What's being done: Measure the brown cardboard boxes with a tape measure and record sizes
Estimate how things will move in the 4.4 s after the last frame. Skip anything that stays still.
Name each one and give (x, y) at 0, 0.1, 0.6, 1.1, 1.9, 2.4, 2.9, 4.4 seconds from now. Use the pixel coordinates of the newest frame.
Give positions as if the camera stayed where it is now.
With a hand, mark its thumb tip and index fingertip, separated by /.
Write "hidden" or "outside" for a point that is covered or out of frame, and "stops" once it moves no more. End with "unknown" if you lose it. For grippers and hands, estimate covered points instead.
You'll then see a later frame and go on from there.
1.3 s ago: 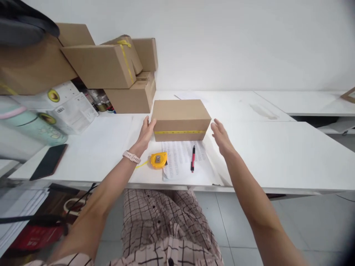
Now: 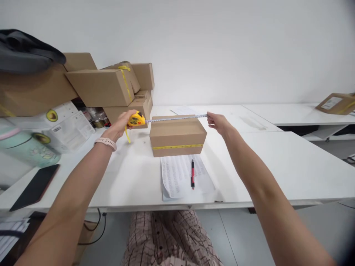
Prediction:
brown cardboard box with yellow tape: (177, 136) (177, 136) (177, 136) (177, 136) (177, 136) (177, 136) (177, 136) (173, 126)
yellow tape measure: (136, 120) (135, 124) (141, 124) (139, 124) (183, 190) (180, 166) (148, 156) (183, 185)
left hand: (138, 112)/(138, 116) (136, 115)/(136, 119) (142, 116)/(143, 120) (139, 116)/(140, 120) (177, 176)/(181, 166) (175, 153)/(185, 158) (149, 151)/(147, 147) (185, 183)/(182, 174)
right hand: (205, 112)/(208, 118) (203, 116)/(206, 120) (195, 121)/(198, 125) (197, 122)/(202, 125) (172, 110)/(176, 116) unknown

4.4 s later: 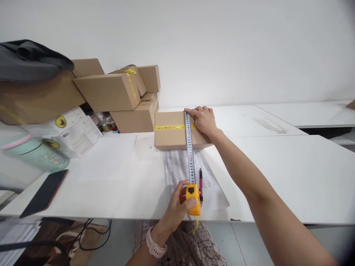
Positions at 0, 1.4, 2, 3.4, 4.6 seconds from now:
brown cardboard box with yellow tape: (180, 131) (181, 143) (178, 141) stops
yellow tape measure: (193, 199) (184, 218) (183, 218) (176, 174) (176, 174)
red and black pen: (201, 185) (201, 185) (201, 185) (207, 187) (214, 192)
printed paper sheets: (191, 177) (191, 177) (191, 177) (191, 177) (188, 184)
left hand: (196, 199)/(191, 186) (189, 234)/(186, 202) (190, 236)/(189, 203) (180, 226)/(186, 214) (186, 220)/(190, 209)
right hand: (196, 115)/(185, 110) (189, 148)/(191, 141) (208, 125)/(206, 130) (213, 187)/(204, 182) (202, 204)/(201, 188)

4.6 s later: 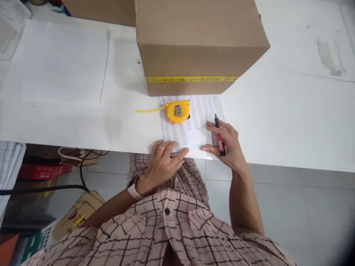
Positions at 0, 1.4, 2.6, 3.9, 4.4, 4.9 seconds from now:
red and black pen: (220, 136) (245, 135) (217, 138) (215, 144) stops
left hand: (182, 157)/(188, 149) (192, 146)/(193, 145) (185, 157)/(189, 149) stops
right hand: (202, 146)/(206, 130) (228, 133)/(233, 126) (192, 133)/(193, 136) (191, 139)/(200, 146) stops

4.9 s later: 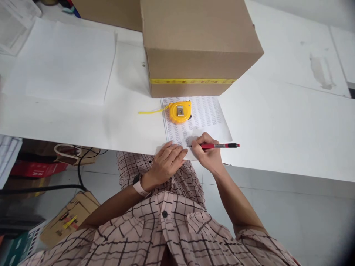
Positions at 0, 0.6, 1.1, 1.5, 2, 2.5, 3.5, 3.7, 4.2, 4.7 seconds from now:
yellow tape measure: (180, 112) (180, 112) (180, 112) (180, 112) (180, 112) (180, 112) (197, 115) (202, 112) outside hidden
red and black pen: (216, 146) (218, 145) (218, 146) (218, 145) (219, 144) (230, 146) (216, 130) stops
left hand: (187, 159)/(188, 150) (187, 158)/(187, 150) (186, 158)/(188, 150) (187, 159)/(188, 151) (187, 159)/(189, 151) (186, 159)/(189, 150) (204, 129)/(200, 101) (214, 125)/(210, 88) outside unknown
right hand: (193, 142)/(200, 148) (195, 140)/(202, 147) (194, 141)/(201, 148) (195, 141)/(202, 147) (195, 140)/(203, 147) (206, 133)/(210, 138) (226, 103)/(212, 103) (224, 90)/(211, 103) outside (242, 7)/(231, 34)

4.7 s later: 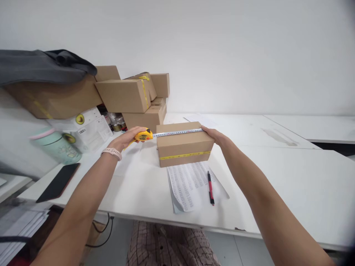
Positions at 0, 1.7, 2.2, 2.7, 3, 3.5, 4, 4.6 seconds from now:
brown cardboard box with yellow tape: (184, 144) (184, 144) (184, 144) (184, 144) (184, 144) (183, 132) (181, 129) (180, 129)
yellow tape measure: hidden (192, 178) (199, 181) (195, 180) (162, 170) (152, 135) (184, 176) (188, 187)

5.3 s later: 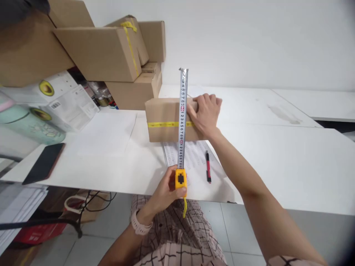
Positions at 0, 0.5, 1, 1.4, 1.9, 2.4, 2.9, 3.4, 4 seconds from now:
yellow tape measure: (181, 181) (184, 182) (180, 171) (181, 155) (178, 153) stops
red and black pen: (208, 166) (208, 166) (208, 166) (208, 166) (212, 168) (223, 175) (213, 188) stops
left hand: (187, 188)/(183, 170) (191, 192)/(187, 170) (185, 181)/(176, 159) (184, 165)/(184, 148) (180, 173)/(184, 164) (189, 198)/(189, 188) (191, 199)/(189, 191) stops
right hand: (186, 102)/(191, 102) (214, 68)/(207, 84) (196, 134)/(203, 141) (201, 150)/(207, 156) (211, 159)/(206, 158) (208, 166)/(207, 173) (191, 182)/(194, 181) (192, 183)/(201, 191) (192, 182)/(200, 190)

